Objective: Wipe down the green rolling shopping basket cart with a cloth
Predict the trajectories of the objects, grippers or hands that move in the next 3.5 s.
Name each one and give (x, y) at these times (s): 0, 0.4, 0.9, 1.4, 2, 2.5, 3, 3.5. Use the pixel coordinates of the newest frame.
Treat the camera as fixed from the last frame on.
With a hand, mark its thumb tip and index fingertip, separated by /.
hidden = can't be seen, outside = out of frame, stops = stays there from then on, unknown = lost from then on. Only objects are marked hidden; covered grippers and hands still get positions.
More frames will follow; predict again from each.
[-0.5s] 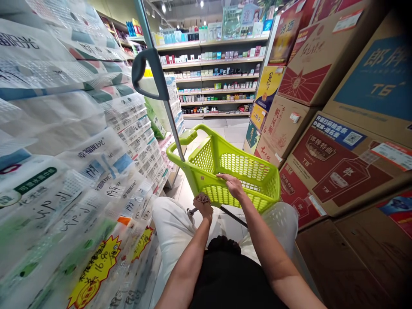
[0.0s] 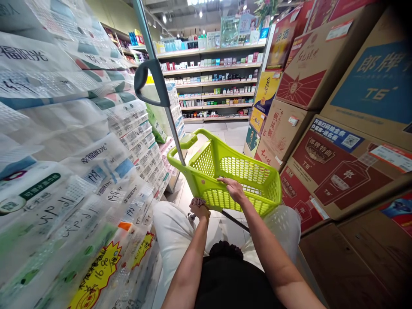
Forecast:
pinkish cleaning cloth: (200, 193) (198, 185) (199, 177) (214, 178) (240, 188) (249, 185) (254, 191) (235, 196)
right hand: (227, 187)/(217, 180) (226, 189)/(217, 180) (257, 189)/(251, 192) (253, 191)/(247, 193) (278, 192)/(266, 188) (287, 194)/(273, 189) (284, 192)/(270, 187) (270, 188)/(256, 184)

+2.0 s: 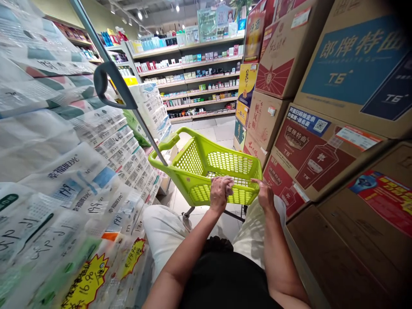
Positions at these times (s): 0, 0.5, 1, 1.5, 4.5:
green shopping basket cart: (209, 172) (208, 171) (209, 169) (209, 172) (220, 167)
pinkish cleaning cloth: (225, 185) (233, 181) (240, 186) (223, 193) hidden
left hand: (222, 187)/(228, 180) (237, 185)/(240, 180) (240, 194)/(244, 193) (228, 196)/(232, 196) unknown
right hand: (261, 184)/(250, 182) (269, 185)/(257, 181) (266, 183)/(254, 180) (253, 181)/(241, 179) (216, 171)/(215, 169)

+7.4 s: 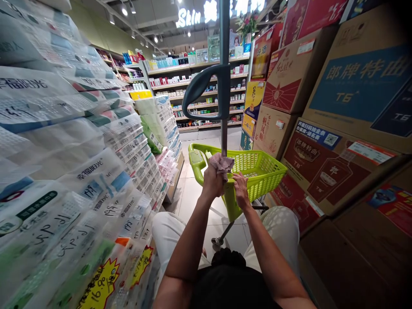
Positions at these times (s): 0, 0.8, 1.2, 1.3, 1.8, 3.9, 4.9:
pinkish cleaning cloth: (221, 163) (214, 186) (204, 179) (196, 175) (209, 183) (209, 195) (220, 199)
left hand: (218, 171)/(220, 163) (218, 192)/(219, 180) (206, 176)/(205, 173) (199, 171)/(199, 169) (219, 184)/(216, 186) (207, 192)/(208, 191) (222, 199)/(218, 196)
right hand: (235, 183)/(229, 180) (238, 182)/(233, 182) (237, 181)/(232, 182) (236, 181)/(231, 181) (240, 182)/(234, 182) (234, 185)/(228, 183) (243, 186)/(231, 184)

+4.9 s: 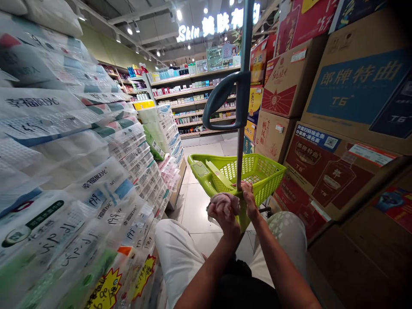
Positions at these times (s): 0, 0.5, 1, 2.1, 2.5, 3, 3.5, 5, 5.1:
green shopping basket cart: (238, 179) (236, 180) (231, 178) (227, 179) (226, 180) (221, 180) (220, 180) (223, 180) (224, 179)
pinkish cleaning cloth: (222, 205) hidden hidden (207, 194) (201, 192) (199, 188) (205, 194) hidden (186, 183)
right hand: (245, 192)/(232, 190) (257, 192)/(242, 191) (254, 193)/(247, 188) (232, 195)/(227, 197) (248, 193)/(241, 196) (243, 189)/(240, 192) (241, 189)/(241, 194) stops

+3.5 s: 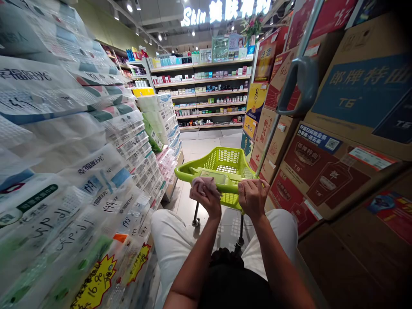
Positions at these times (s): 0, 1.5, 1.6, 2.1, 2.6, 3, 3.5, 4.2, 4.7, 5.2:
pinkish cleaning cloth: (204, 186) hidden (185, 175) (189, 170) (184, 169) (197, 175) (201, 175) (223, 182) (216, 178) (206, 176)
right hand: (241, 183)/(240, 188) (238, 184)/(239, 189) (239, 184)/(240, 190) (238, 184)/(238, 189) (241, 185)/(241, 191) (243, 186)/(241, 189) (250, 189)/(241, 179) (280, 191)/(261, 174) (277, 190)/(254, 176) (263, 187)/(242, 183)

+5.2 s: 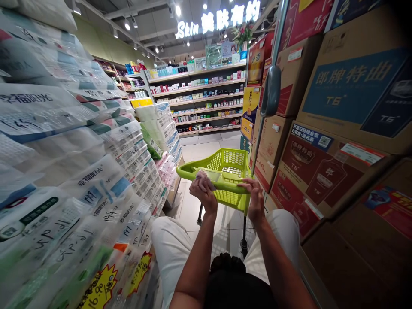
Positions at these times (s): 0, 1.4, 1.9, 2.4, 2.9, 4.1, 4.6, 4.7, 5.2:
green shopping basket cart: (221, 175) (224, 178) (222, 175) (225, 177) (224, 177) (226, 178) (235, 176) stops
pinkish cleaning cloth: (202, 181) (206, 183) (198, 179) (196, 181) (194, 186) hidden (201, 192) (202, 191) (207, 185)
left hand: (205, 185)/(204, 180) (216, 183)/(217, 180) (204, 180)/(206, 176) stops
right hand: (256, 190)/(237, 187) (253, 187)/(246, 188) (229, 192)/(226, 187) (241, 192)/(236, 188) (237, 189)/(235, 184) (223, 194)/(222, 185) (228, 191)/(226, 184) (225, 190)/(223, 184) (236, 191)/(235, 190)

